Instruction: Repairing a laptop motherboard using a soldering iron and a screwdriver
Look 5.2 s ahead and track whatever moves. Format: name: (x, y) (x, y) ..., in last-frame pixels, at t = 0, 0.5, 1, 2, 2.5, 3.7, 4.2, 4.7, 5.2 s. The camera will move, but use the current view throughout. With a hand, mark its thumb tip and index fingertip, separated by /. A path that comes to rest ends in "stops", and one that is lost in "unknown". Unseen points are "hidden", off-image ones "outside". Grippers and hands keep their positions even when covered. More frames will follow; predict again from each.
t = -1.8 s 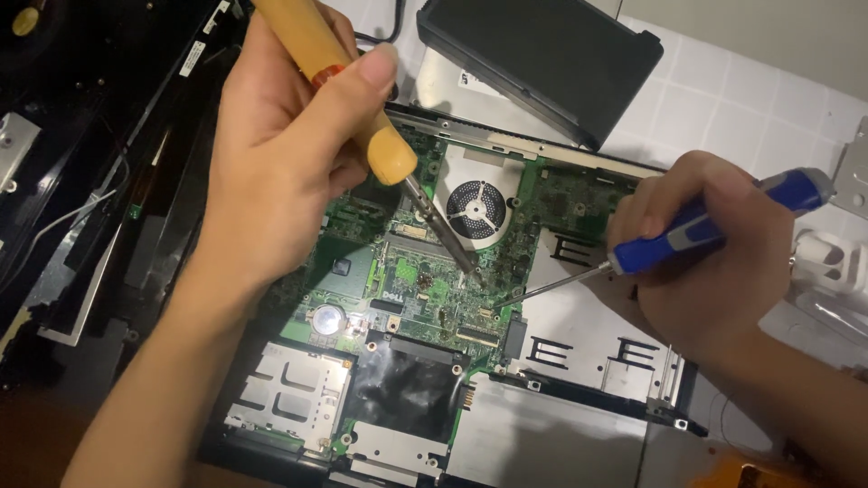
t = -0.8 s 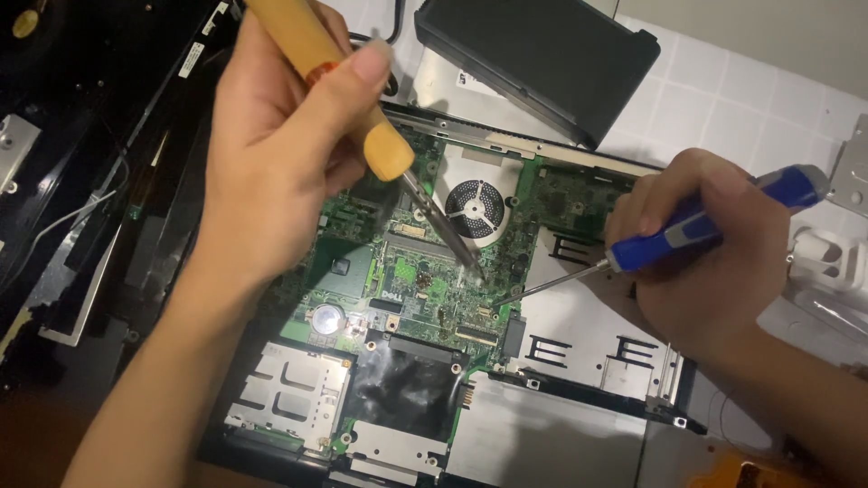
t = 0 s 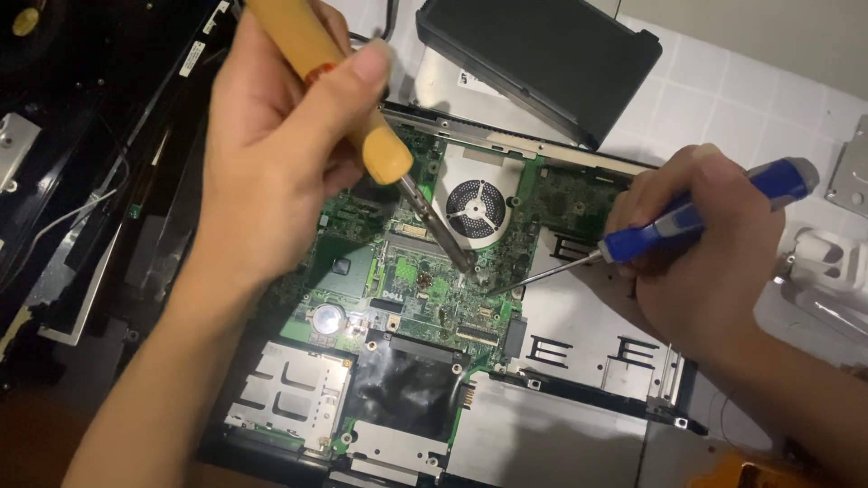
soldering iron with yellow wooden handle: (374, 137) (378, 138) (375, 137) (338, 94) (172, 68) (184, 95) (182, 94) (156, 87) (152, 90)
blue and grey screwdriver: (652, 236) (656, 241) (656, 242) (658, 250) (662, 248) (650, 253) stops
left hand: (380, 58)/(348, 61) (381, 60)/(350, 64) (378, 59)/(343, 68) (316, 17)/(294, 39) outside/(70, 31) (166, 24)/(93, 9) (162, 13)/(94, 12) outside (125, 1)/(84, 17)
right hand: (697, 164)/(652, 220) (699, 165)/(647, 225) (694, 166)/(649, 230) (701, 171)/(653, 247) (693, 177)/(656, 236) (682, 225)/(661, 240) (663, 223)/(659, 242) (608, 242)/(657, 246) (581, 255)/(651, 244)

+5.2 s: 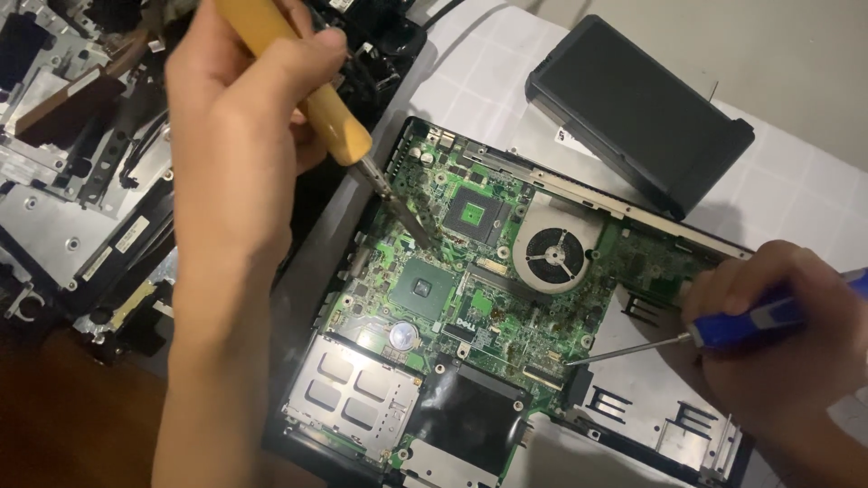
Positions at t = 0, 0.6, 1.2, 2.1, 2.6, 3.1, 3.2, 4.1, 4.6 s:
left hand: (335, 47)/(303, 57) (348, 54)/(315, 65) (345, 53)/(313, 65) (340, 48)/(306, 65) (348, 52)/(317, 67) (346, 54)/(318, 66) (347, 55)/(314, 69) (343, 48)/(310, 64) (342, 47)/(310, 62)
right hand: (658, 315)/(736, 318) (718, 299)/(737, 316) (785, 271)/(743, 319) (775, 278)/(741, 312) (783, 274)/(740, 316) (783, 277)/(744, 315) (742, 282)/(738, 318) (793, 265)/(743, 311) (790, 265)/(747, 314)

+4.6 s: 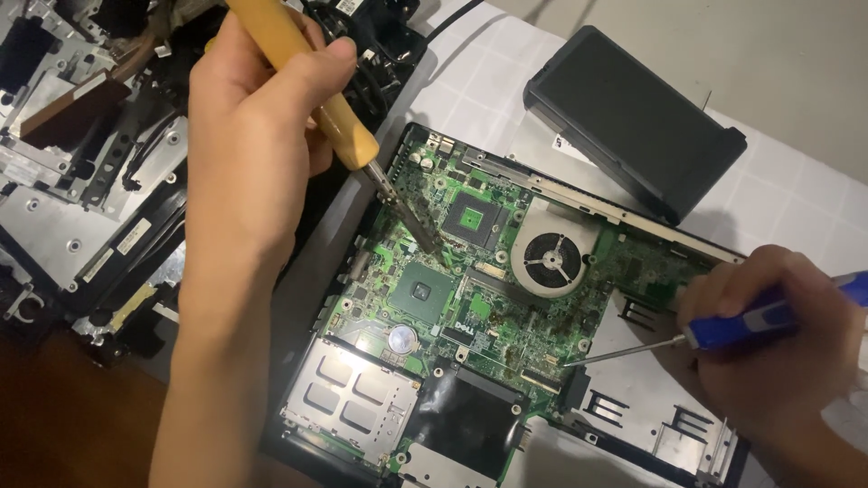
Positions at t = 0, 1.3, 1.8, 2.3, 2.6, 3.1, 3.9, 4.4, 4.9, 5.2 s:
blue and grey screwdriver: (732, 329) (734, 332) (735, 333) (673, 254) (569, 181) (577, 185) (582, 193) (578, 190) stops
right hand: (779, 270)/(739, 317) (696, 303)/(733, 322) (698, 312)/(736, 322) (722, 195)/(671, 239) (568, 170)/(550, 176) (569, 162)/(569, 179) (577, 175)/(577, 182) (568, 171)/(572, 187) (566, 178)/(571, 185) (561, 173)/(565, 183)

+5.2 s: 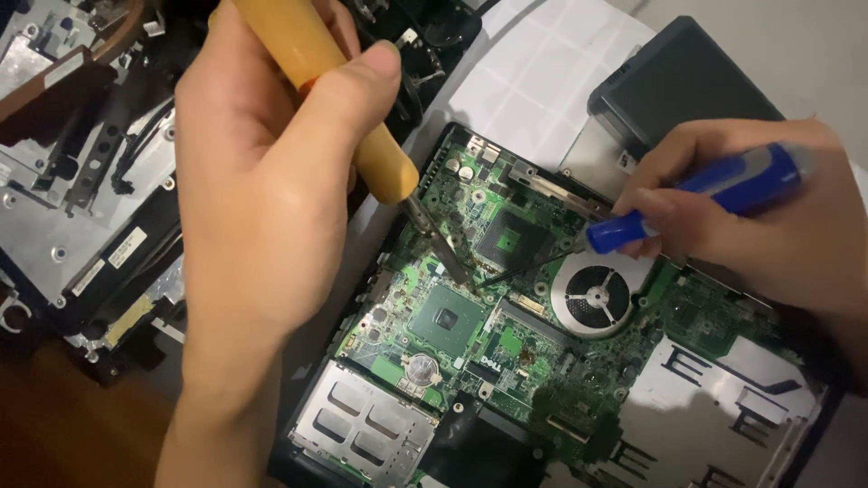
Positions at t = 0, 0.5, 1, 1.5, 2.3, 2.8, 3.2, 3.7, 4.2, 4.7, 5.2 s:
left hand: (381, 56)/(336, 83) (393, 60)/(355, 84) (391, 59)/(350, 88) (388, 57)/(341, 87) (388, 62)/(340, 89) (383, 58)/(341, 85) (383, 55)/(343, 79) (394, 59)/(347, 91) (391, 62)/(344, 94) (386, 58)/(340, 87) (383, 54)/(342, 83)
right hand: (629, 207)/(629, 213) (646, 190)/(635, 211) (647, 200)/(649, 215) (637, 212)/(638, 214) (647, 189)/(640, 203) (638, 203)/(635, 218) (634, 210)/(635, 218) (630, 208)/(635, 212) (641, 207)/(639, 211) (637, 213)/(636, 214) (650, 178)/(639, 202)

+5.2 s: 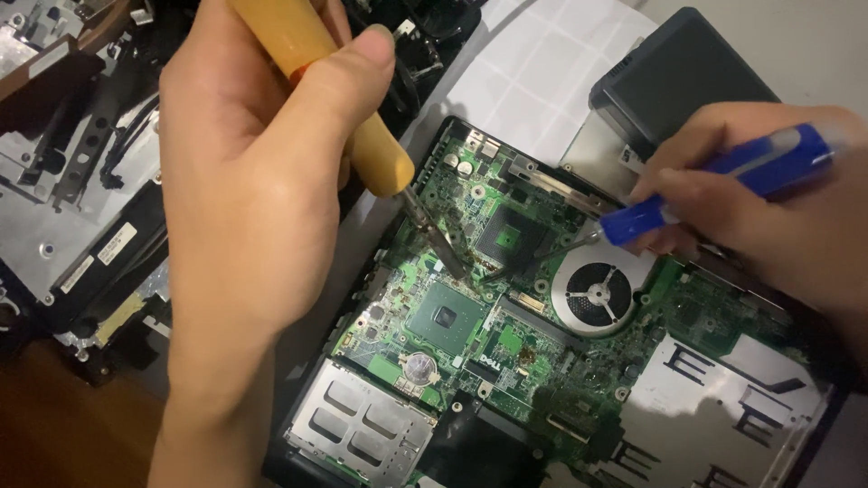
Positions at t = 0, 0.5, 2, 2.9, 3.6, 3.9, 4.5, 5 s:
soldering iron with yellow wooden handle: (369, 142) (365, 142) (363, 140) (367, 145) (371, 142) (369, 145) (377, 155) (379, 158)
blue and grey screwdriver: (654, 214) (640, 222) (651, 216) (662, 211) (664, 209) (663, 211) (669, 217) (671, 217)
left hand: (377, 41)/(334, 72) (371, 42)/(330, 69) (366, 44)/(332, 64) (347, 71)/(316, 98) (346, 68)/(319, 99) (347, 68)/(319, 96) (360, 76)/(342, 85) (362, 78)/(340, 101)
right hand: (652, 173)/(640, 198) (635, 212)/(632, 206) (653, 188)/(649, 210) (659, 169)/(644, 197) (661, 166)/(653, 195) (661, 164)/(652, 195) (666, 173)/(654, 205) (670, 175)/(657, 207)

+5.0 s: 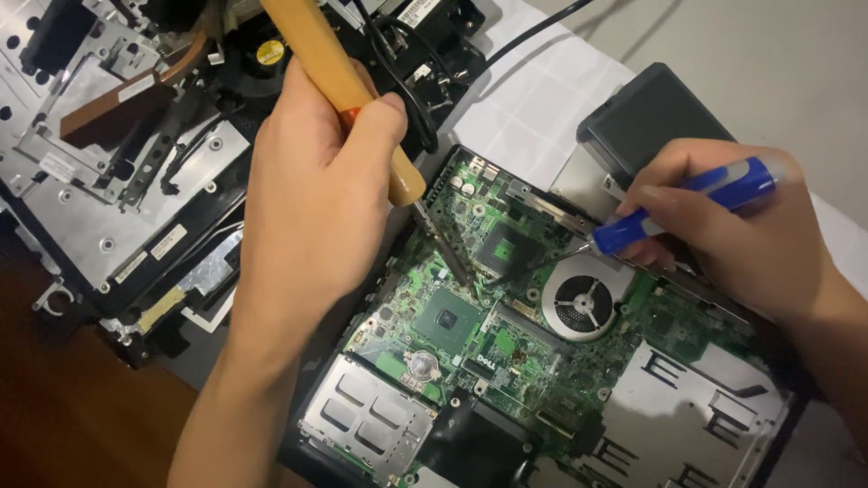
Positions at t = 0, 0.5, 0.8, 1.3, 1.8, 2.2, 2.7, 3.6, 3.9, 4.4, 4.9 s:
soldering iron with yellow wooden handle: (393, 167) (389, 166) (390, 166) (389, 165) (388, 164) (387, 165) (386, 164) (384, 165) (371, 156) (371, 152) (381, 150)
left hand: (384, 103)/(364, 120) (377, 106)/(358, 119) (377, 105)/(363, 115) (374, 105)/(357, 104) (373, 106)/(353, 107) (371, 103)/(354, 107) (368, 105)/(355, 106) (370, 98)/(358, 98) (350, 91)/(339, 80) (348, 87)/(335, 78) (361, 87)/(341, 91)
right hand: (634, 191)/(625, 218) (632, 190)/(624, 217) (633, 192)/(623, 217) (634, 195)/(627, 217) (634, 194)/(627, 219) (636, 197)/(629, 220) (634, 196)/(629, 217) (640, 194)/(629, 216) (647, 190)/(643, 220) stops

